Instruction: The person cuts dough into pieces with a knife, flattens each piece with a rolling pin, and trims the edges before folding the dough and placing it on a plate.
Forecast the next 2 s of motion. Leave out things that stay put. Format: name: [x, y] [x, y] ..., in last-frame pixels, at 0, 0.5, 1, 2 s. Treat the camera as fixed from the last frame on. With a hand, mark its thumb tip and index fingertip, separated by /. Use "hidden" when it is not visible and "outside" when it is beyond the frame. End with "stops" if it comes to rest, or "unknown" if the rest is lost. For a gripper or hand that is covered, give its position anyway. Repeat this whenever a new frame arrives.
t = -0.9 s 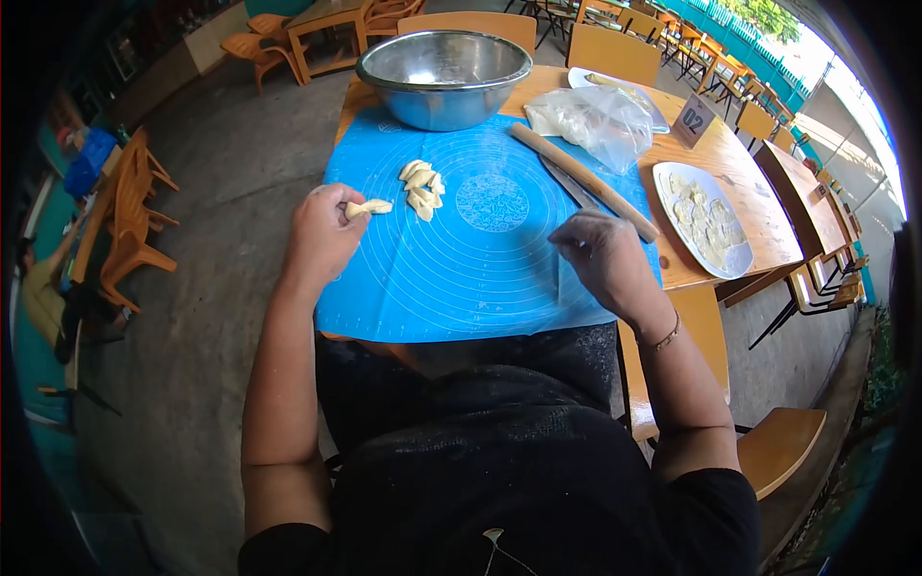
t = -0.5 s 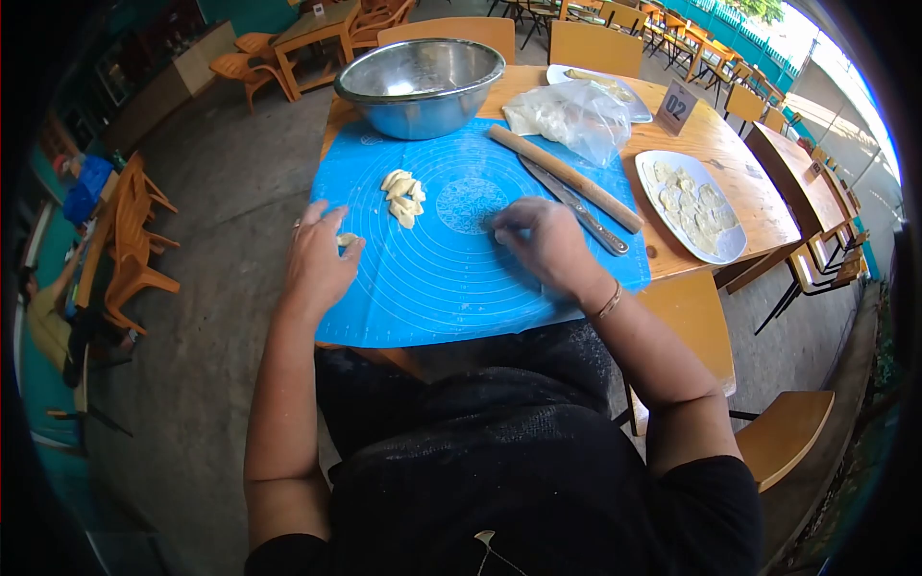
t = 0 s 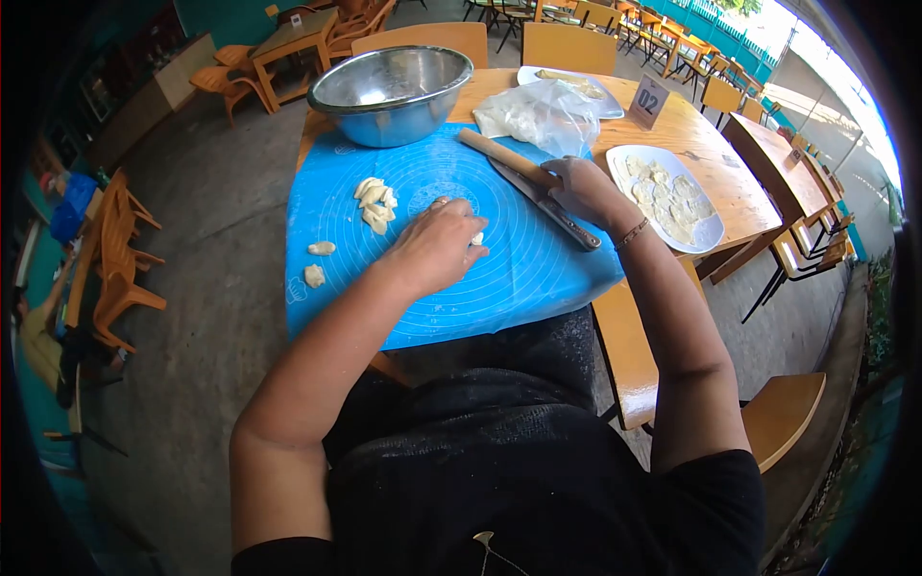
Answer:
wooden rolling pin: [530, 170] [496, 153] [509, 202] [523, 179]
metal kitchen knife: [546, 204] [546, 204] [535, 201] [542, 186]
left hand: [475, 240]/[479, 220] [472, 228]/[473, 223] [463, 228]/[452, 223] [492, 227]/[482, 226]
right hand: [553, 185]/[545, 167] [540, 193]/[536, 170] [543, 244]/[554, 236] [549, 216]/[561, 207]

